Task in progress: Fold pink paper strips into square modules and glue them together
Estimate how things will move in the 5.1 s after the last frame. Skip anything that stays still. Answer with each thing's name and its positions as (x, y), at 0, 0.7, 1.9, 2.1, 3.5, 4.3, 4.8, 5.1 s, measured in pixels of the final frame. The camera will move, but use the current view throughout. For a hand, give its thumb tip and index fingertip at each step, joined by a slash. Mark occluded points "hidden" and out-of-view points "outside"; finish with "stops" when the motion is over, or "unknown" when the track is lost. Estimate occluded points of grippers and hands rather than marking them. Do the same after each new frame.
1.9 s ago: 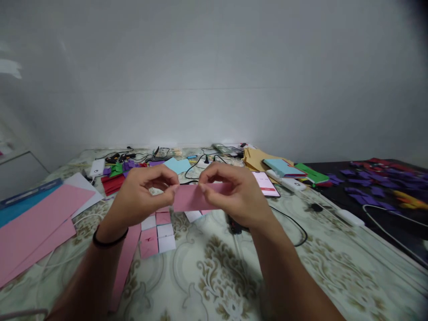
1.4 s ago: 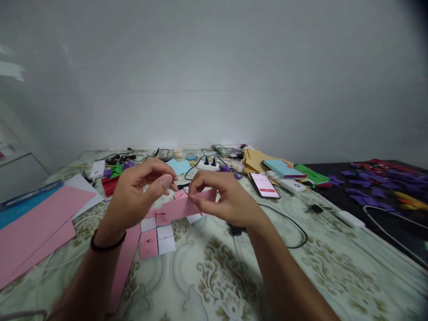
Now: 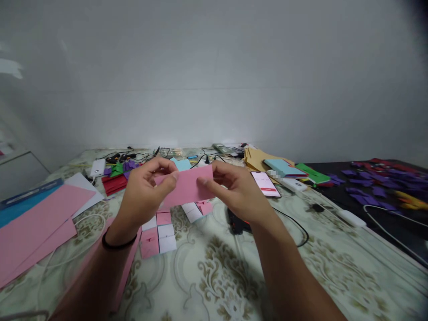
creased pink paper rectangle: (185, 187) (201, 182) (193, 175) (194, 175) (185, 185) (196, 175) stops
left hand: (176, 173)/(175, 175) (203, 198)/(201, 183) (199, 190)/(192, 171) (197, 190)/(190, 171) (176, 179)/(171, 150) (184, 182)/(184, 163) (181, 180)/(177, 189) (185, 185)/(181, 190)
right hand: (199, 178)/(199, 180) (203, 175)/(204, 179) (193, 186)/(194, 169) (196, 182)/(194, 171) (196, 206)/(185, 191) (203, 177)/(213, 193) (204, 171)/(213, 187) (208, 167)/(215, 185)

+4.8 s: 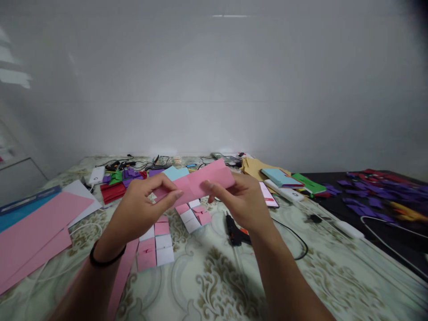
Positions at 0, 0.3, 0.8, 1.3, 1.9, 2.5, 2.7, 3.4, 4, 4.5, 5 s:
creased pink paper rectangle: (195, 185) (197, 186) (201, 179) (196, 187) (194, 197) (191, 204) (191, 205) (189, 207) (190, 213) (191, 219) (188, 215)
left hand: (180, 190)/(176, 198) (183, 195)/(179, 199) (181, 190)/(179, 203) (188, 199)/(184, 179) (187, 199)/(186, 209) (187, 198)/(182, 211) (188, 200)/(185, 211) (188, 188)/(188, 172) (188, 189)/(189, 181) (184, 186)/(189, 178) (179, 182)/(183, 176)
right hand: (202, 181)/(211, 197) (206, 177)/(213, 194) (212, 171)/(216, 192) (201, 184)/(211, 202) (198, 181)/(200, 190) (192, 190)/(192, 192) (193, 190)/(191, 191) (189, 192)/(193, 201) (188, 193)/(199, 206) (195, 182)/(196, 191) (187, 190)/(192, 198)

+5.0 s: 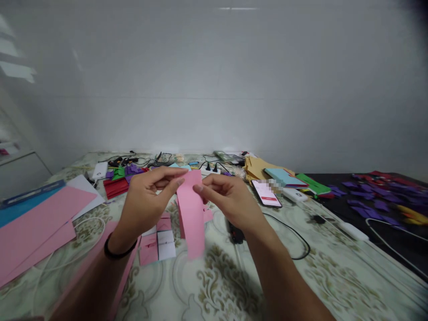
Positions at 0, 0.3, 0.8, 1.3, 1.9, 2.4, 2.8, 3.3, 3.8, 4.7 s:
creased pink paper rectangle: (192, 211) (189, 204) (194, 195) (188, 187) (188, 180) (177, 167) (188, 180) (189, 199) (176, 193) (178, 193)
left hand: (183, 179)/(188, 173) (180, 175)/(183, 167) (191, 188)/(184, 196) (184, 179)/(179, 190) (189, 182)/(186, 188) (178, 172)/(177, 180) (191, 184)/(188, 182) (188, 190)/(186, 192) (172, 181)/(171, 183) (175, 181)/(176, 184)
right hand: (191, 187)/(196, 195) (189, 194)/(194, 197) (195, 186)/(199, 191) (192, 187)/(196, 197) (195, 183)/(199, 191) (194, 182)/(198, 187) (202, 179)/(202, 183) (197, 190)/(194, 195) (209, 191)/(208, 195) (209, 192)/(208, 195)

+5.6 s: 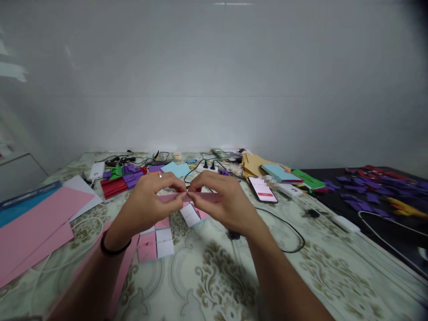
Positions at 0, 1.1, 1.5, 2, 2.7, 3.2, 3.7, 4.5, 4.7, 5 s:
creased pink paper rectangle: (187, 198) (189, 186) (189, 201) (169, 188) (174, 185) (186, 174) (187, 174) (184, 182) (184, 182) (184, 194)
left hand: (183, 193)/(185, 197) (187, 187)/(185, 197) (186, 183)/(184, 184) (153, 166)/(154, 174) (163, 162)/(162, 175) (187, 189)/(177, 147) (189, 187)/(189, 162) (185, 181)/(184, 171) (179, 176)/(180, 168) (164, 182)/(179, 180)
right hand: (189, 195)/(191, 199) (196, 176)/(198, 179) (190, 187)/(194, 192) (192, 187)/(194, 191) (176, 202)/(173, 177) (181, 189)/(179, 164) (179, 191)/(190, 171) (195, 180)/(187, 166) (196, 178)/(187, 174) (206, 179)/(192, 185)

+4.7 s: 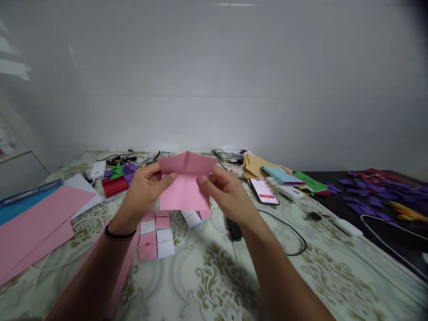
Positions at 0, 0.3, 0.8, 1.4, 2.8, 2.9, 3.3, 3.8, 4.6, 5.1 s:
creased pink paper rectangle: (187, 183) (186, 194) (186, 198) (174, 198) (172, 184) (172, 184) (188, 218) (193, 240) (193, 252) (192, 251)
left hand: (182, 176)/(183, 168) (167, 183)/(182, 180) (185, 184)/(186, 181) (172, 184)/(173, 188) (177, 184)/(184, 174) (174, 182)/(181, 178) (175, 215)/(168, 224) (178, 228)/(172, 242) (183, 245)/(193, 240) (183, 242)/(189, 233)
right hand: (199, 179)/(189, 174) (209, 180)/(195, 186) (190, 186)/(189, 186) (200, 192)/(199, 193) (188, 179)/(186, 181) (178, 195)/(181, 171) (202, 213)/(195, 207) (200, 233)/(199, 238) (201, 238)/(197, 236) (198, 240)/(196, 234)

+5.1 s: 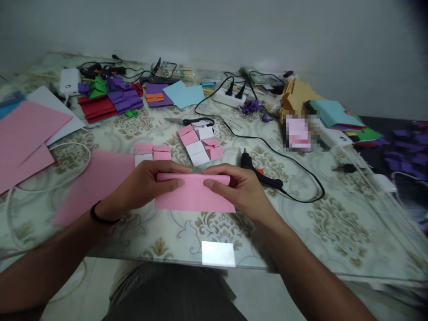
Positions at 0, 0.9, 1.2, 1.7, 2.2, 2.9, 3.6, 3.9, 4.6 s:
creased pink paper rectangle: (194, 192) (187, 201) (188, 204) (188, 210) (188, 218) (188, 201) (184, 209) (184, 205) (187, 208)
left hand: (183, 181)/(191, 172) (186, 183)/(178, 181) (189, 187)/(162, 190) (189, 187)/(166, 192) (192, 195)/(167, 197) (186, 185)/(169, 192) (184, 199)/(184, 199) (184, 193)/(181, 197) (188, 195)/(182, 203)
right hand: (204, 181)/(201, 174) (184, 193)/(191, 193) (187, 187)/(191, 191) (187, 186)/(193, 191) (189, 183)/(194, 193) (188, 191)/(195, 197) (188, 199)/(195, 206) (196, 195)/(199, 201) (192, 195)/(192, 198)

